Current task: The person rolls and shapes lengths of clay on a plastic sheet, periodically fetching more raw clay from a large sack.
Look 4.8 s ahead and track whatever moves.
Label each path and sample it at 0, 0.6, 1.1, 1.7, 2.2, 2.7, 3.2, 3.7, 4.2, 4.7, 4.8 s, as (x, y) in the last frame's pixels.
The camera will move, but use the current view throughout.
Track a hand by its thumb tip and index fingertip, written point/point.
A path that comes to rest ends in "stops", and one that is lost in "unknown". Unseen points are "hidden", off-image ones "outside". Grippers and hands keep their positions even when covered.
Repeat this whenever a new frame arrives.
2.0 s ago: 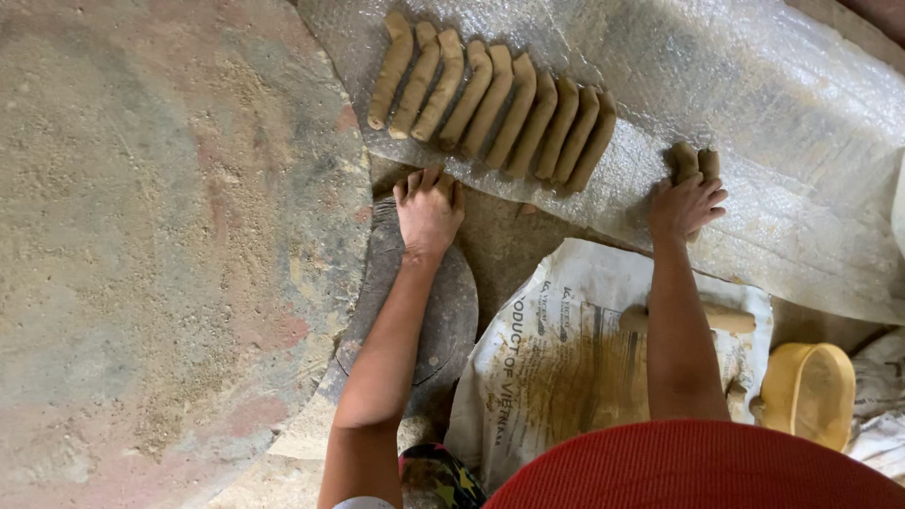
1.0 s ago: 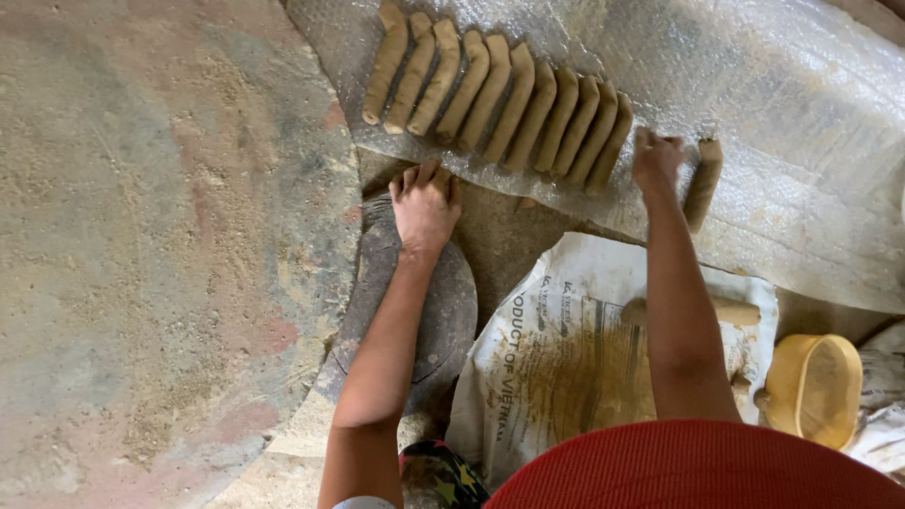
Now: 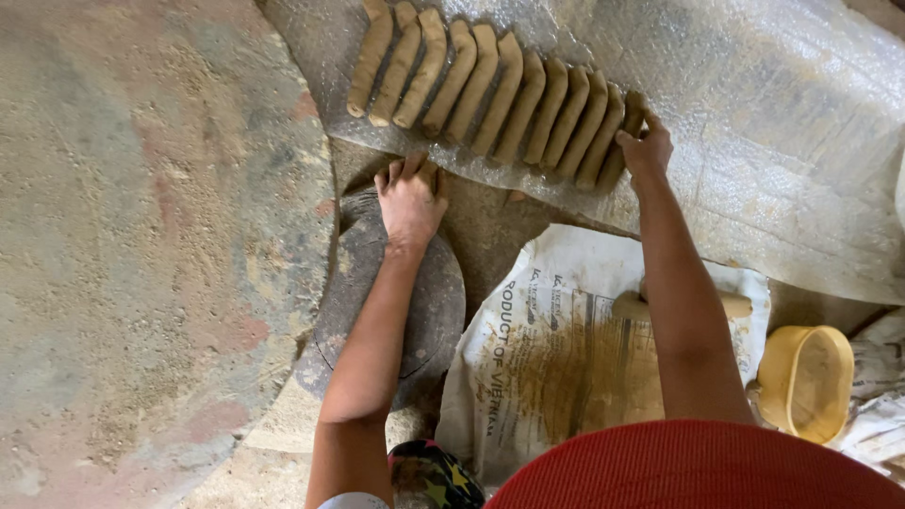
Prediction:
bent clay roll: (622, 143) (569, 176) stops
short clay roll: (665, 300) (653, 303) (611, 324) (592, 394) (581, 344) (571, 413) (593, 456) outside outside outside outside
left hand: (440, 173)/(431, 172) (418, 184)/(409, 165) (547, 330)/(556, 320) (585, 450)/(584, 411) (586, 338)/(592, 303) (569, 458)/(583, 430) (575, 482)/(590, 453) outside outside outside outside/(631, 490)
right hand: (620, 137)/(646, 113) (683, 298)/(679, 289) (609, 366)/(631, 332) (585, 444)/(606, 407) (593, 352)/(625, 324) (605, 449)/(608, 417) outside/(643, 488) outside outside outside outside

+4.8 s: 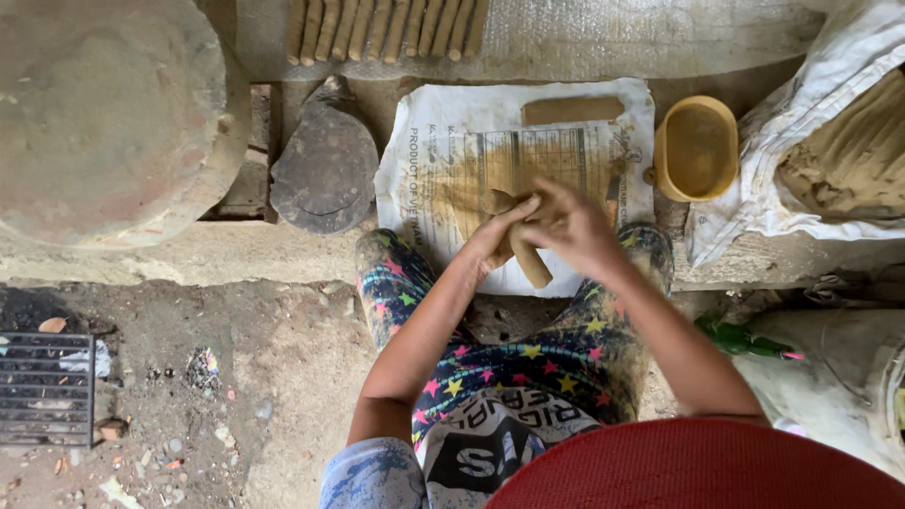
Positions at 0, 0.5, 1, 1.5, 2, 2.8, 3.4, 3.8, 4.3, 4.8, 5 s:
short clay roll: (520, 243) (526, 143) (515, 18) (506, 18) (490, 34) stops
thick clay roll: (573, 109) (573, 109) (573, 109) (573, 109) (573, 109) (548, 167) (524, 206) (521, 137) (528, 202) (523, 171) (523, 168)
left hand: (532, 204)/(541, 195) (478, 148)/(442, 122) (476, 165)/(450, 134) (477, 165)/(451, 135) (474, 170)/(450, 141) (457, 185)/(438, 154) (515, 229)/(500, 198) (500, 104)/(477, 76) (518, 254)/(502, 222) (522, 157)/(509, 114) (499, 139)/(494, 99)
right hand: (529, 222)/(529, 181) (521, 127)/(522, 116) (507, 3)/outside (495, 6)/outside (529, 90)/(539, 77) (531, 186)/(518, 145) (516, 229)/(539, 190) (526, 89)/(563, 53) (541, 228)/(563, 192) (501, 149)/(529, 111) (497, 133)/(525, 91)

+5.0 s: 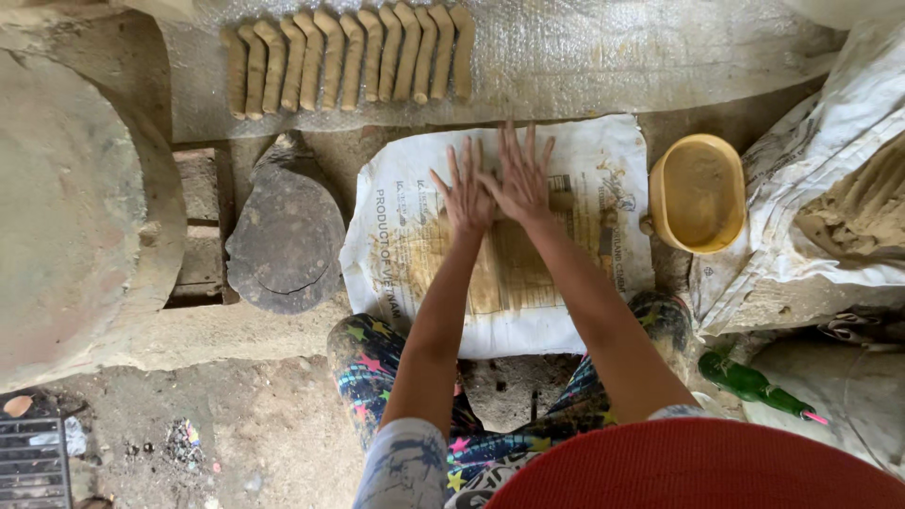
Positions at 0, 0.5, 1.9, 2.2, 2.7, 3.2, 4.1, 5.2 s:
thick clay roll: (506, 206) (518, 256) (497, 209) (517, 250) (519, 266) (515, 269) (509, 260) (519, 260)
knife with orange handle: (605, 243) (605, 243) (605, 243) (606, 293) (584, 338) (555, 335) (632, 216) (623, 210)
left hand: (478, 176)/(470, 135) (497, 286)/(501, 252) (447, 198)/(424, 169) (454, 275)/(428, 247) (566, 328)/(548, 283) (540, 330)/(556, 328) (534, 293)/(524, 257) (511, 306)/(507, 270)
right hand: (475, 175)/(503, 126) (490, 288)/(515, 240) (518, 177)/(550, 131) (597, 238)/(601, 213) (604, 262)/(603, 250) (589, 284)/(580, 281) (615, 232)/(649, 203) (514, 308)/(534, 264)

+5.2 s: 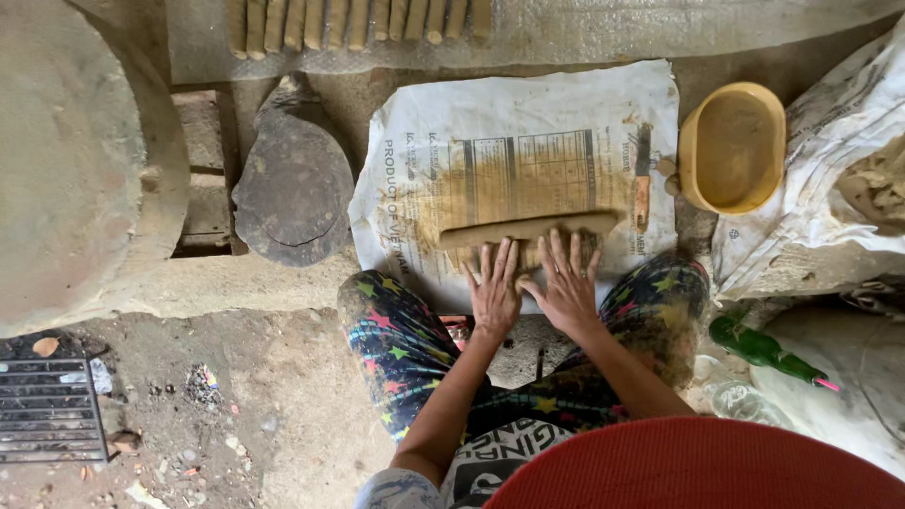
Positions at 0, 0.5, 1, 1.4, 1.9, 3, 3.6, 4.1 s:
thick clay roll: (527, 229) (513, 154) (521, 238) (510, 213) (510, 213) (499, 221) (462, 227) (464, 239)
knife with orange handle: (642, 177) (642, 177) (642, 177) (629, 178) (631, 184) (520, 223) (601, 218) (670, 214)
left hand: (518, 276)/(515, 240) (482, 125)/(460, 90) (495, 284)/(476, 247) (413, 212)/(383, 184) (413, 273)/(401, 245) (507, 223)/(496, 193) (501, 222)/(495, 194) (480, 225)/(501, 209)
right hand: (520, 278)/(543, 234) (504, 116)/(535, 68) (536, 261)/(547, 220) (626, 194)/(637, 180) (617, 213)/(631, 203) (519, 256)/(527, 248) (554, 297)/(566, 283) (601, 253)/(582, 228)

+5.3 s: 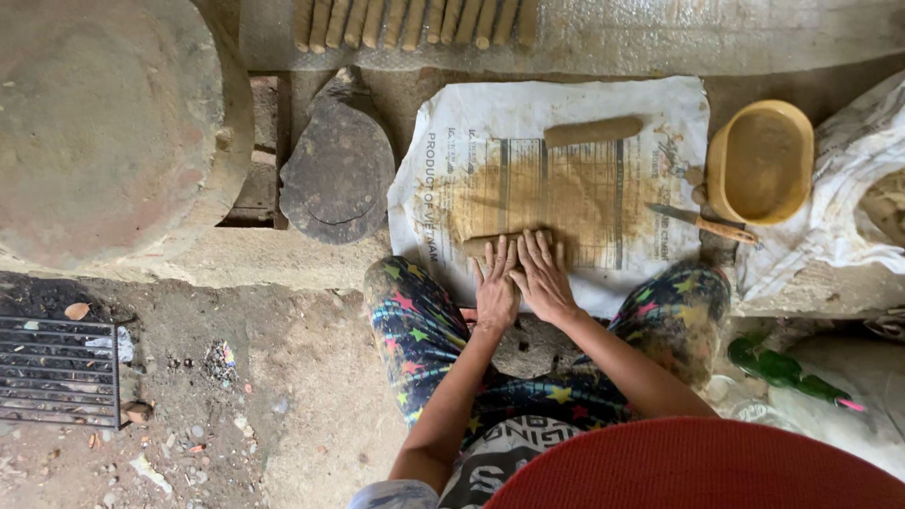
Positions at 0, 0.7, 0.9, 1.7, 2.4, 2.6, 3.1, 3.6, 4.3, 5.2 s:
thick clay roll: (508, 243) (498, 207) (505, 232) (505, 224) (504, 223) (509, 236) (525, 284) (563, 344) (559, 346) (551, 339)
left hand: (505, 269)/(513, 236) (497, 210)/(487, 178) (504, 266)/(495, 234) (502, 244)/(489, 212) (535, 203)/(516, 172) (508, 245)/(522, 214) (522, 259)/(525, 234) (603, 295)/(590, 290) (597, 292)/(587, 291) (584, 283)/(584, 251)
right hand: (510, 272)/(522, 235) (493, 228)/(497, 178) (504, 284)/(514, 237) (514, 258)/(515, 220) (579, 291)/(593, 257) (568, 276)/(578, 250) (538, 250)/(537, 201) (524, 267)/(514, 268) (521, 272)/(552, 290) (589, 250)/(586, 183)

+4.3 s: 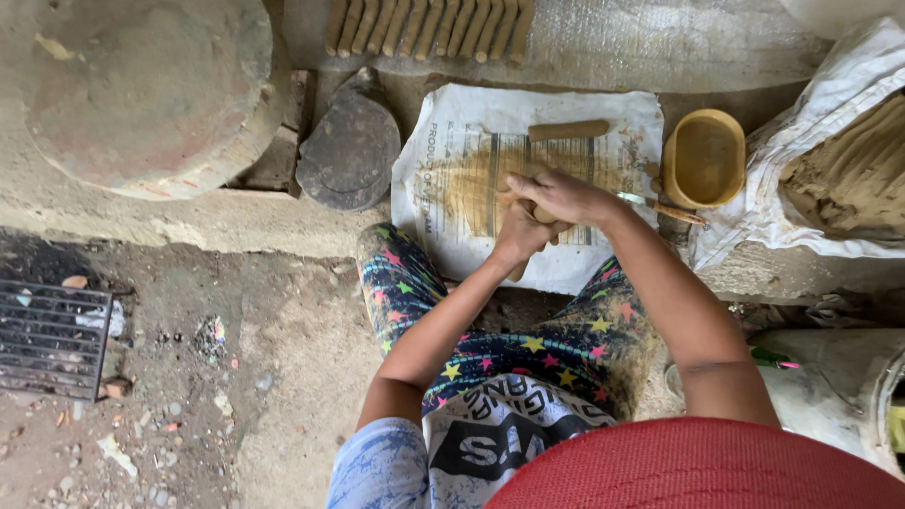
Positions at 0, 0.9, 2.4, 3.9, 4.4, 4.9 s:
thick clay roll: (532, 233) (526, 221) (535, 200) (539, 174) (536, 211) (559, 228)
left hand: (568, 223)/(560, 225) (556, 196)/(558, 180) (504, 213)/(490, 182) (533, 194)/(524, 165) (534, 219)/(543, 202) (588, 228)/(584, 220)
right hand: (505, 178)/(529, 210) (558, 130)/(558, 93) (540, 213)/(571, 191) (531, 202)/(552, 164) (563, 221)/(555, 188) (559, 141)/(519, 156)

